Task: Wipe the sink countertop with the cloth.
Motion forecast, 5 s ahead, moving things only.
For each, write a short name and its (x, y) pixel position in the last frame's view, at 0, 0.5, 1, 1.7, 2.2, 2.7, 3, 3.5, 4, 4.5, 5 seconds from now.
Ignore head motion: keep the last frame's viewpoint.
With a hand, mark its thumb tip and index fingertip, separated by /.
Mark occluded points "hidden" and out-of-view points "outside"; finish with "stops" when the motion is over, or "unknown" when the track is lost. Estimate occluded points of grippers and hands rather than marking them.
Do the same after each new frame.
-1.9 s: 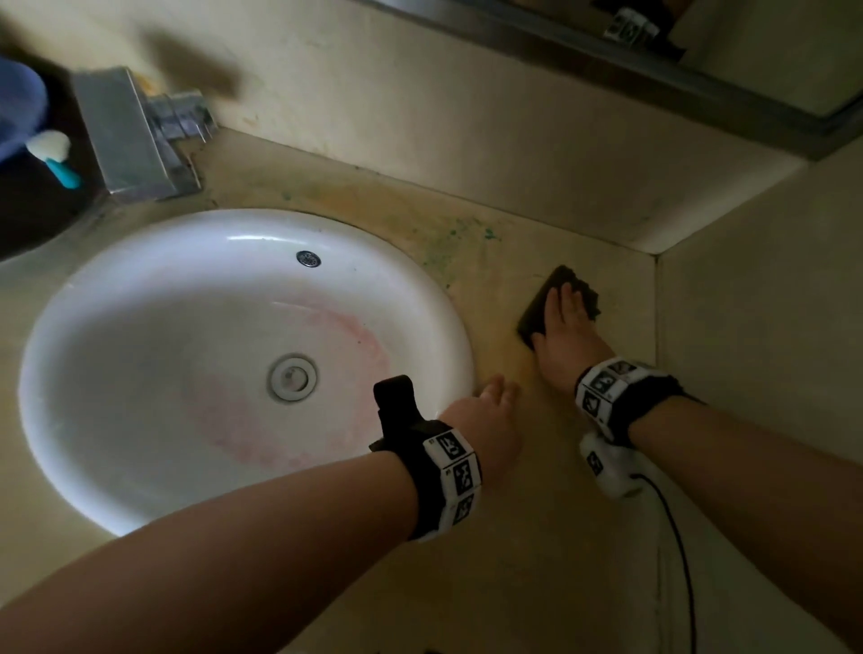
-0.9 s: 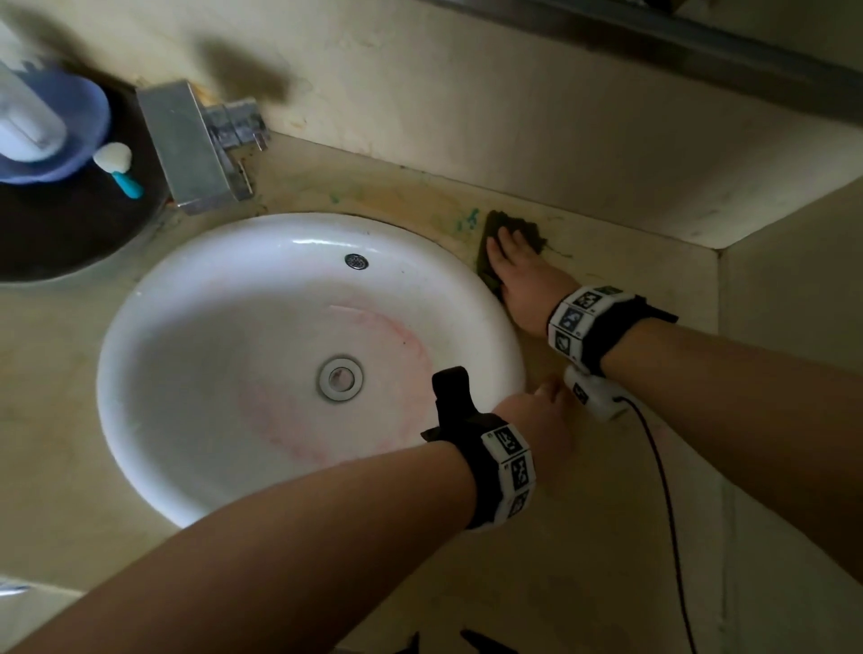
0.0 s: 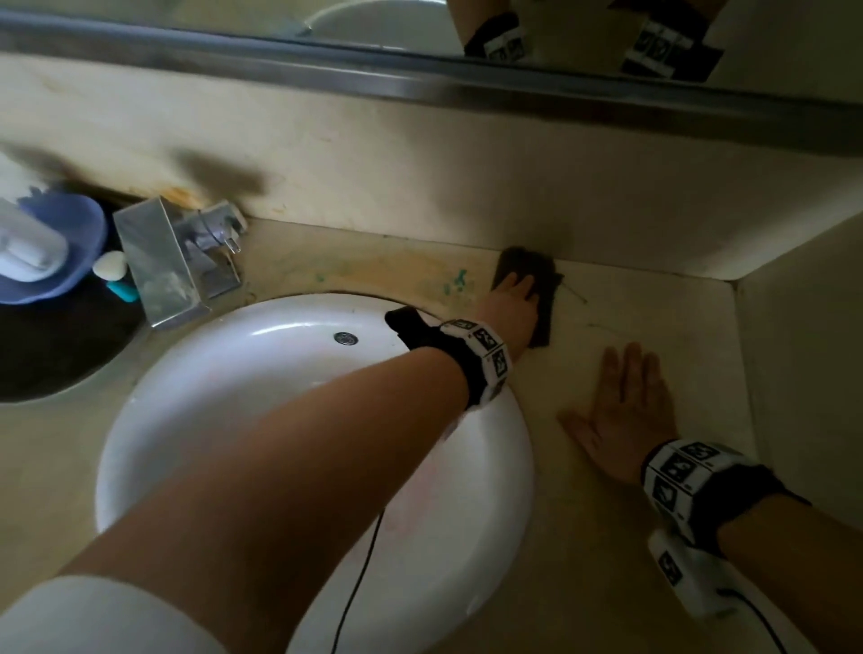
dark green cloth: (529, 283) (359, 245) (321, 237) (304, 256) (426, 273) (304, 239) (356, 243) (474, 300) (512, 336) (444, 287) (533, 361)
left hand: (524, 325)/(536, 286) (370, 276)/(366, 249) (325, 270)/(329, 262) (292, 280)/(287, 281) (433, 301)/(425, 289) (298, 263)/(286, 258) (353, 260)/(344, 253) (479, 335)/(475, 314) (522, 368)/(512, 347) (447, 306)/(437, 302) (534, 397)/(538, 358)
right hand: (558, 411)/(611, 353) (558, 407)/(608, 349) (557, 408)/(607, 348) (557, 406)/(606, 347) (558, 407)/(606, 348) (557, 407)/(605, 346) (558, 409)/(604, 348) (554, 408)/(603, 346) (557, 411)/(603, 348) (555, 417)/(603, 347) (572, 474)/(592, 343)

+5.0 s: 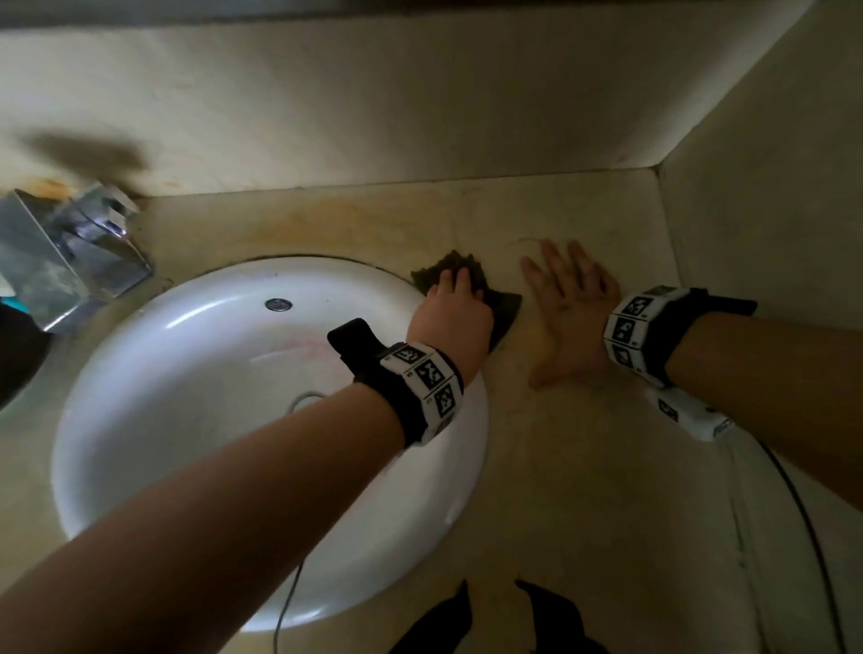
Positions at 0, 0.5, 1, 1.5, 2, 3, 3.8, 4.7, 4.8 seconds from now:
dark green cloth: (469, 289) (507, 341) (528, 386) (542, 393) (510, 342) (488, 302) (506, 333) (559, 481) (555, 483)
left hand: (475, 323)/(476, 284) (514, 386)/(526, 339) (538, 412)/(527, 380) (525, 390)/(536, 346) (526, 374)/(547, 345) (503, 338)/(521, 296) (529, 380)/(543, 334) (541, 482)/(562, 430) (535, 486)/(553, 431)
right hand: (524, 387)/(525, 259) (525, 383)/(523, 256) (524, 410)/(515, 358) (532, 394)/(545, 374) (554, 368)/(584, 311) (550, 368)/(576, 303) (564, 362)/(572, 302) (574, 487)/(552, 428) (568, 504)/(543, 441)

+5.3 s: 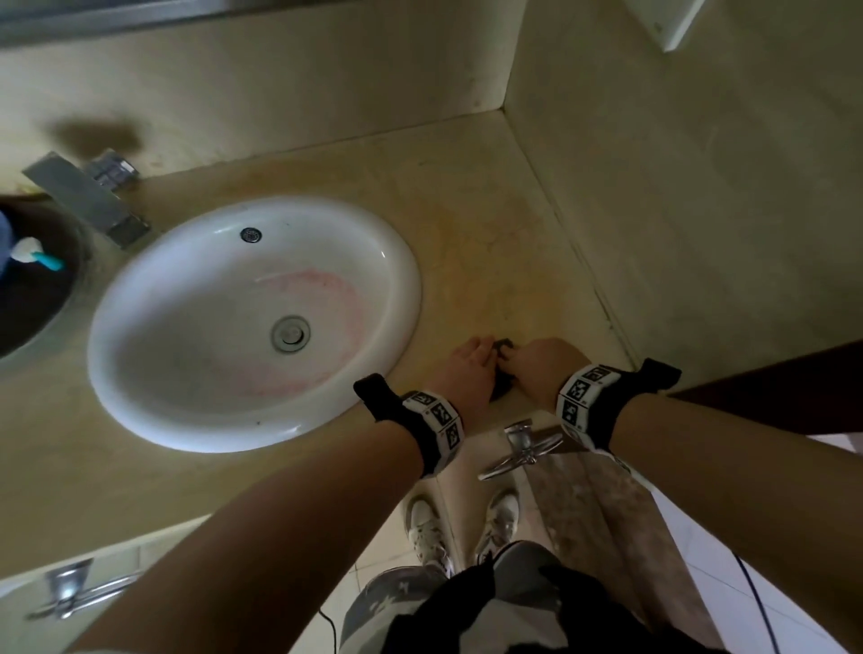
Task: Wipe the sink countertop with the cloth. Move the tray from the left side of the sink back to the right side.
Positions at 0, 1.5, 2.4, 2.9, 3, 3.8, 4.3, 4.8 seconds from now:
dark green cloth: (502, 371) (571, 403) (603, 323) (591, 394) (549, 395) (473, 394) stops
left hand: (489, 378)/(493, 343) (569, 414)/(578, 383) (588, 337)/(612, 311) (563, 419)/(603, 390) (532, 408)/(570, 386) (408, 436)/(428, 383) (139, 440)/(155, 388) outside
right hand: (507, 369)/(503, 362) (592, 395)/(588, 406) (574, 436)/(581, 375) (589, 467)/(580, 454) (579, 435)/(564, 414) (477, 401)/(474, 390) (166, 416)/(196, 420) outside

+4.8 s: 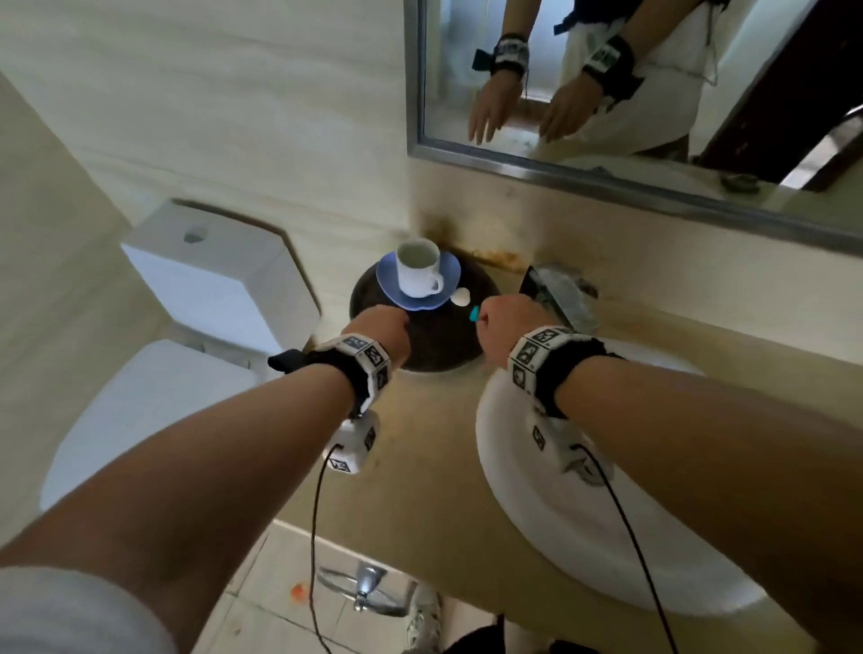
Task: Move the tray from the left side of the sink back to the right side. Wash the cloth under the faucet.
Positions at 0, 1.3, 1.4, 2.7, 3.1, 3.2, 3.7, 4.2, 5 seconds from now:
blue tray with white mug: (418, 275) (423, 271) (430, 264) outside outside outside outside outside outside
left hand: (400, 329)/(403, 337) (381, 276)/(377, 282) (386, 267)/(382, 274) outside/(846, 404) (836, 407)/(813, 392) (839, 403)/(816, 387) (841, 398)/(824, 390) outside (773, 563)/(776, 515)
right hand: (485, 313)/(489, 323) (437, 295)/(449, 298) (444, 291)/(453, 294) outside outside outside outside outside outside/(813, 646)

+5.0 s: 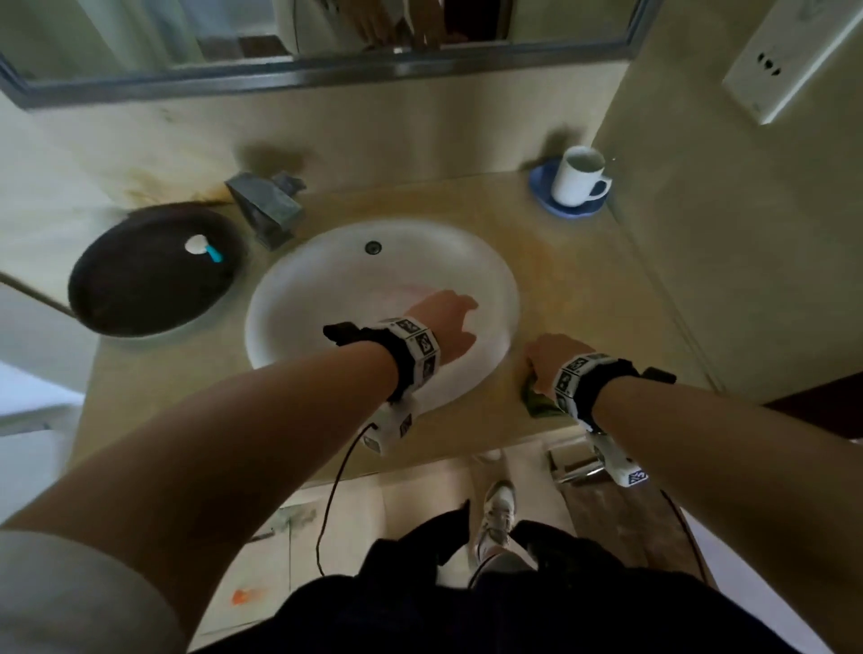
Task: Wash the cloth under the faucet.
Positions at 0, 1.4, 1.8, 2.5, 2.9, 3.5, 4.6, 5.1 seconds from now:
dark green cloth: (541, 396) (329, 250) (335, 277) (329, 284) (328, 282) (327, 278) (331, 269) (329, 271)
left hand: (473, 329)/(474, 295) (299, 215)/(300, 212) (313, 259)/(305, 254) (302, 260)/(309, 257) (291, 242)/(304, 248) (299, 233)/(304, 220) (306, 258)/(305, 246) (292, 242)/(304, 238)
right hand: (537, 381)/(536, 373) (329, 224)/(346, 230) (326, 243)/(335, 242) (291, 179)/(300, 193) (298, 178)/(312, 190) (308, 233)/(315, 240) (318, 255)/(311, 250) (309, 249)/(315, 249)

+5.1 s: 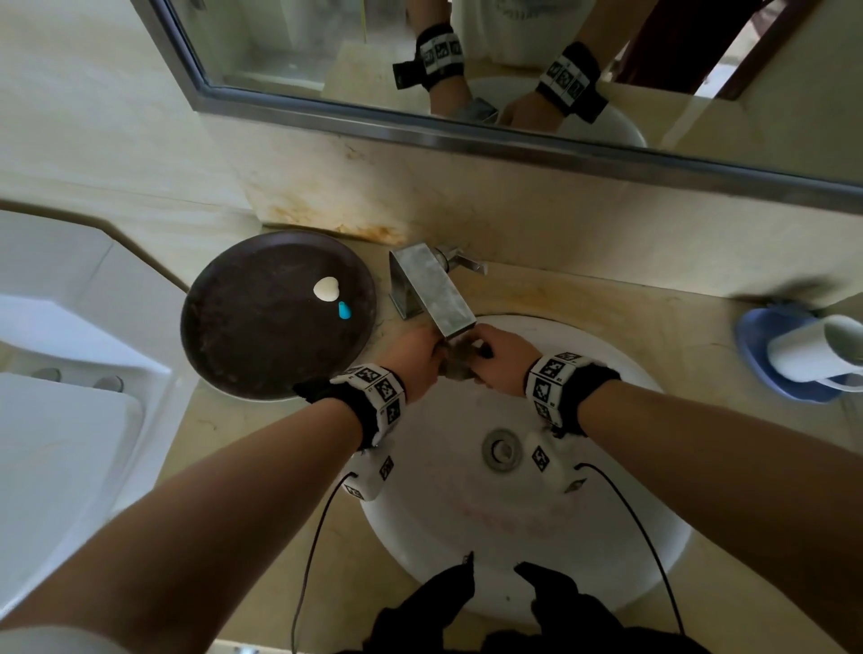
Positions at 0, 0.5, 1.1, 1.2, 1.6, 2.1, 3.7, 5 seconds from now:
left hand: (444, 342)/(457, 337) (451, 350)/(453, 334) (441, 352)/(458, 333) (454, 349)/(456, 334) (468, 367)/(454, 351) (452, 343)/(454, 337) (461, 333)/(459, 335) (459, 330)/(453, 319)
right hand: (460, 354)/(461, 346) (463, 350)/(457, 345) (460, 364)/(451, 356) (453, 354)/(453, 360) (468, 362)/(475, 362) (455, 383)/(468, 356) (470, 347)/(472, 345) (466, 325)/(458, 344)

